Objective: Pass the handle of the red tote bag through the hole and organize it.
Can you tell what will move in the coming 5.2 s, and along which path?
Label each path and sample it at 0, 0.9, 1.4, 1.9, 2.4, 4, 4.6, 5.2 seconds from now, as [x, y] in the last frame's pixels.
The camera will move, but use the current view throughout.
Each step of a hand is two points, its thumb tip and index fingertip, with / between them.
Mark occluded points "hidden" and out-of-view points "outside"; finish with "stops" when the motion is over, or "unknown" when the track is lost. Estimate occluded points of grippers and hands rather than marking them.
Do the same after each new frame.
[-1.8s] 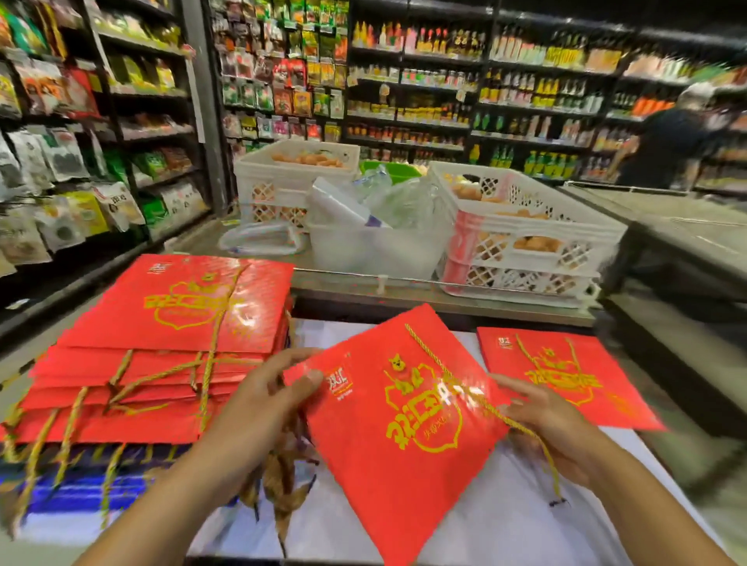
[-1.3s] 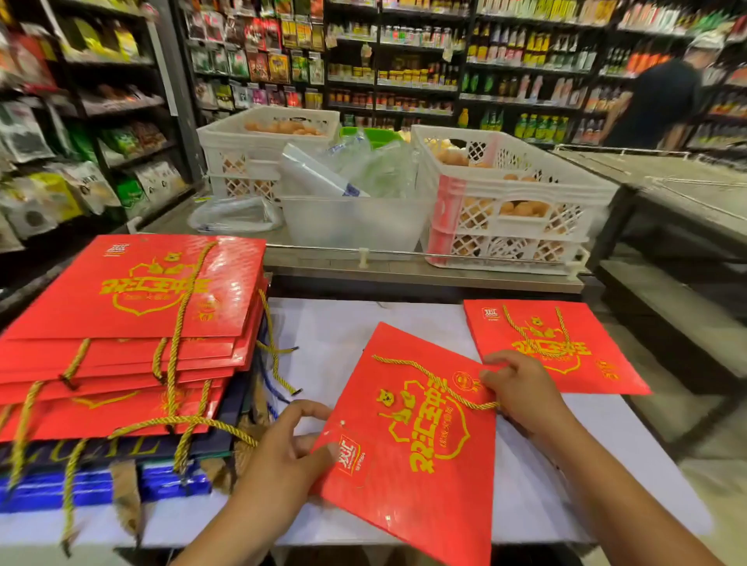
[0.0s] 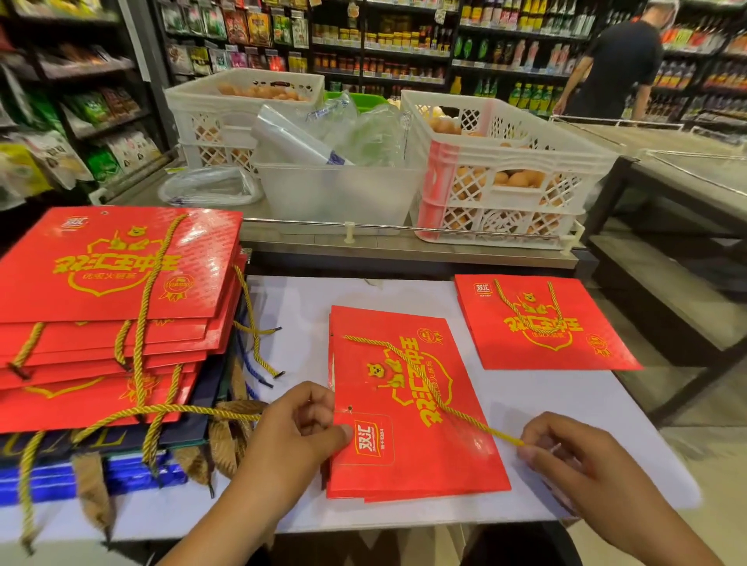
red paper gift bag with yellow rope handles: [406, 397] [373, 386] [394, 381] [398, 380] [397, 380] [394, 389] [397, 403] [399, 417]
left hand: [346, 435]/[337, 420] [333, 427]/[328, 406] [328, 403]/[342, 399] [339, 410]/[351, 397] [345, 413]/[347, 402] [339, 406]/[328, 399] [341, 415]/[346, 420] [303, 423]/[313, 395]
right hand: [524, 453]/[526, 455] [381, 399]/[367, 374] [364, 398]/[359, 387] [365, 411]/[359, 402] [360, 408]/[351, 394] [365, 399]/[362, 403] [434, 491]/[421, 425] unknown

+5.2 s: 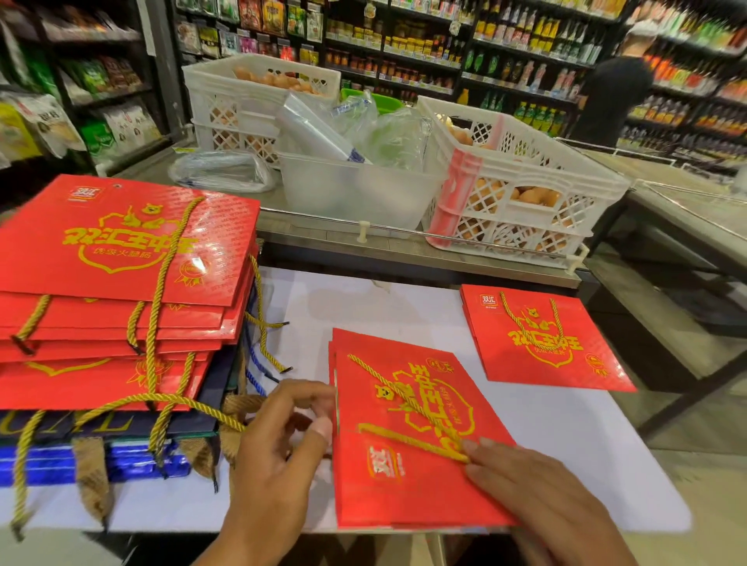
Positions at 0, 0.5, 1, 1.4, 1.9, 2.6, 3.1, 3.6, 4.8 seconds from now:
red paper gift bag with yellow rope handles: [420, 422] [475, 354] [448, 410] [432, 391] [422, 386] [396, 384] [396, 379] stops
left hand: [324, 421]/[332, 394] [348, 417]/[362, 412] [348, 428]/[367, 403] [358, 434]/[368, 404] [338, 446]/[358, 392] [345, 415]/[350, 405] [346, 418]/[349, 405] [331, 408]/[350, 398] [332, 415]/[346, 399]

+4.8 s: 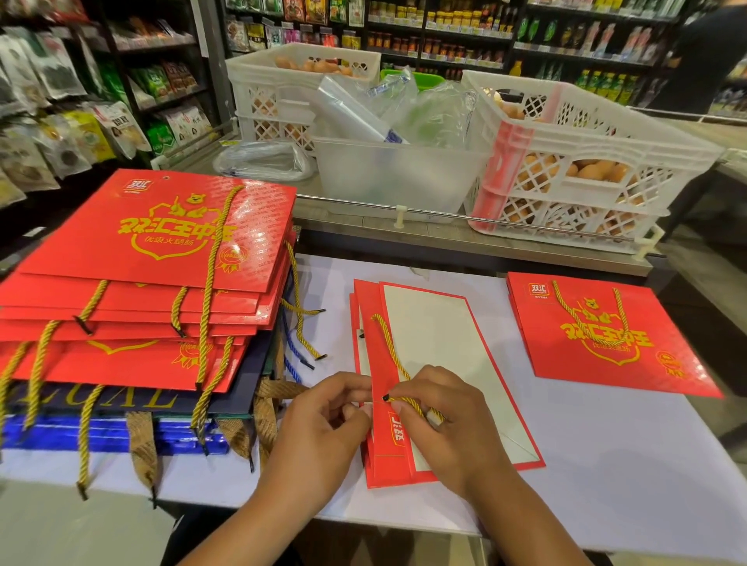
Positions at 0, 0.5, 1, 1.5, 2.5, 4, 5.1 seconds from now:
red paper gift bag with yellow rope handles: [434, 371] [434, 379] [443, 380] [432, 389] [556, 433] outside [728, 489]
left hand: [363, 405]/[378, 389] [373, 403]/[378, 416] [364, 399]/[372, 410] [360, 411]/[368, 398] [366, 351]/[342, 268] [643, 415]/[626, 391] [600, 385]/[550, 369]
right hand: [391, 400]/[389, 387] [395, 398]/[388, 397] [406, 391]/[401, 396] [429, 427]/[427, 408] [608, 513]/[590, 478] [733, 430]/[742, 405] [587, 395]/[586, 362]

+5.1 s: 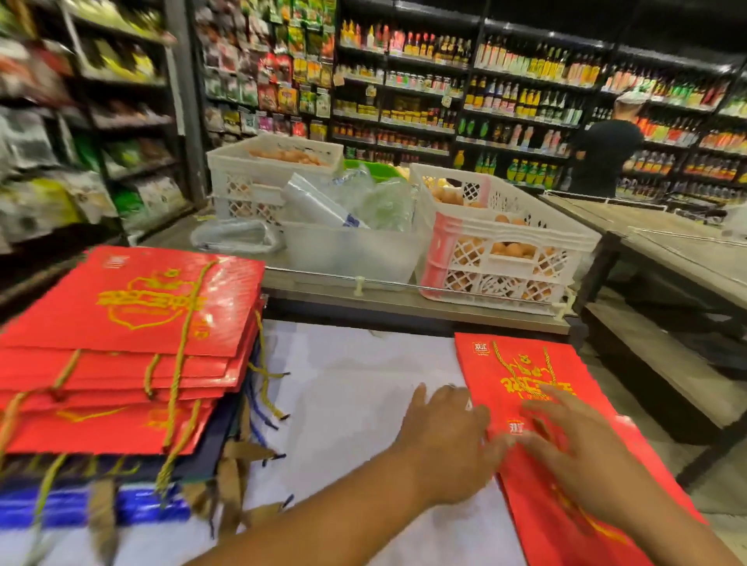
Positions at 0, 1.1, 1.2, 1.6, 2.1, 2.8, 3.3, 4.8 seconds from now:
red paper gift bag with yellow rope handles: [146, 300] [164, 283] [178, 268] [294, 291] [407, 419] [395, 412] [388, 425] [391, 429]
left hand: [516, 426]/[486, 417] [54, 303]/[34, 279] [65, 285]/[40, 263] [173, 241]/[157, 208] [337, 387]/[342, 386] [327, 427]/[334, 422] [332, 436]/[334, 434] [365, 508]/[372, 504]
right hand: [518, 439]/[516, 410] [259, 332]/[262, 322] [279, 322]/[276, 307] [408, 301]/[394, 282] [489, 359]/[471, 346] [475, 436]/[474, 442] [447, 416]/[440, 407] [392, 479]/[378, 442]

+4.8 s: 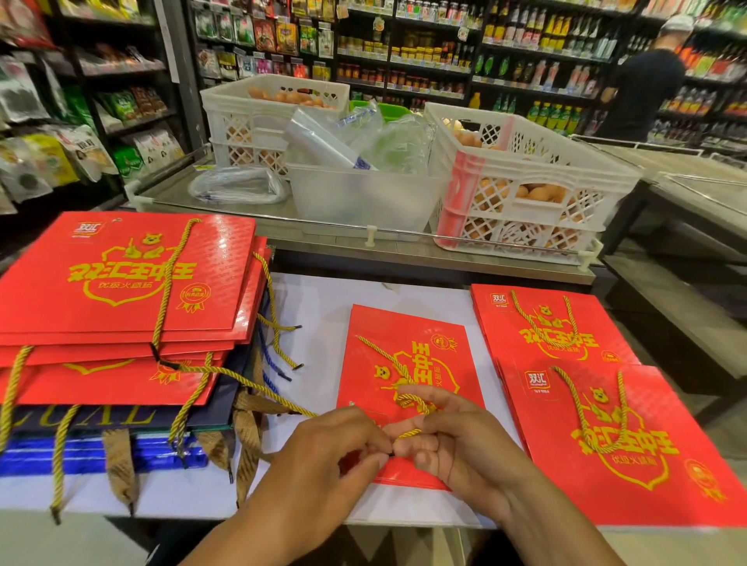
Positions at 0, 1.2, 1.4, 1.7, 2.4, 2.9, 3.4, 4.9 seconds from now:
red paper gift bag with yellow rope handles: [411, 379] [414, 385] [414, 378] [405, 370] [404, 369] [404, 373] [406, 374] [384, 398]
left hand: [385, 457]/[392, 453] [344, 405]/[349, 393] [340, 408]/[350, 381] [336, 393]/[346, 370] [342, 398]/[348, 376] [354, 404]/[351, 388] [350, 402]/[364, 402] [312, 403]/[321, 400]
right hand: [411, 429]/[396, 393] [383, 407]/[375, 410] [386, 401]/[371, 402] [377, 389]/[377, 389] [376, 394]/[372, 394] [367, 396]/[359, 394] [373, 401]/[369, 399] [409, 514]/[398, 423]

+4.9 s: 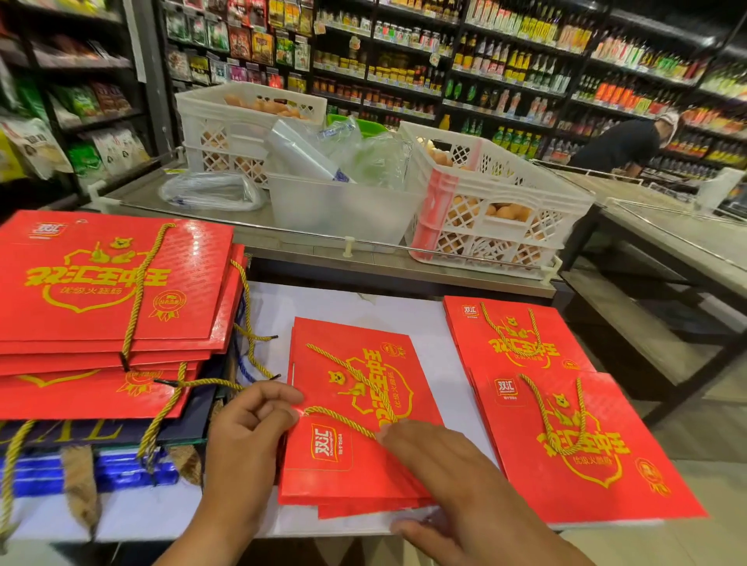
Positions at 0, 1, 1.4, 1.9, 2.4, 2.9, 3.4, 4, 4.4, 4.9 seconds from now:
red paper gift bag with yellow rope handles: [364, 406] [444, 329] [428, 391] [395, 414] [390, 409] [397, 407] [392, 402] stops
left hand: [291, 413]/[300, 409] [305, 403]/[325, 409] [320, 402]/[334, 410] [336, 413]/[344, 421] [333, 413]/[335, 409] [336, 415]/[337, 409] [314, 414]/[333, 397] [335, 414]/[329, 387] [337, 413]/[341, 413] [337, 415]/[337, 419]
right hand: [389, 521]/[379, 430] [524, 307]/[515, 291] [475, 314]/[462, 304] [372, 390]/[334, 349] [374, 395]/[368, 399] [339, 422]/[335, 401] [364, 399]/[360, 399] [359, 400]/[356, 398] [356, 397]/[354, 394] [345, 409]/[338, 404]

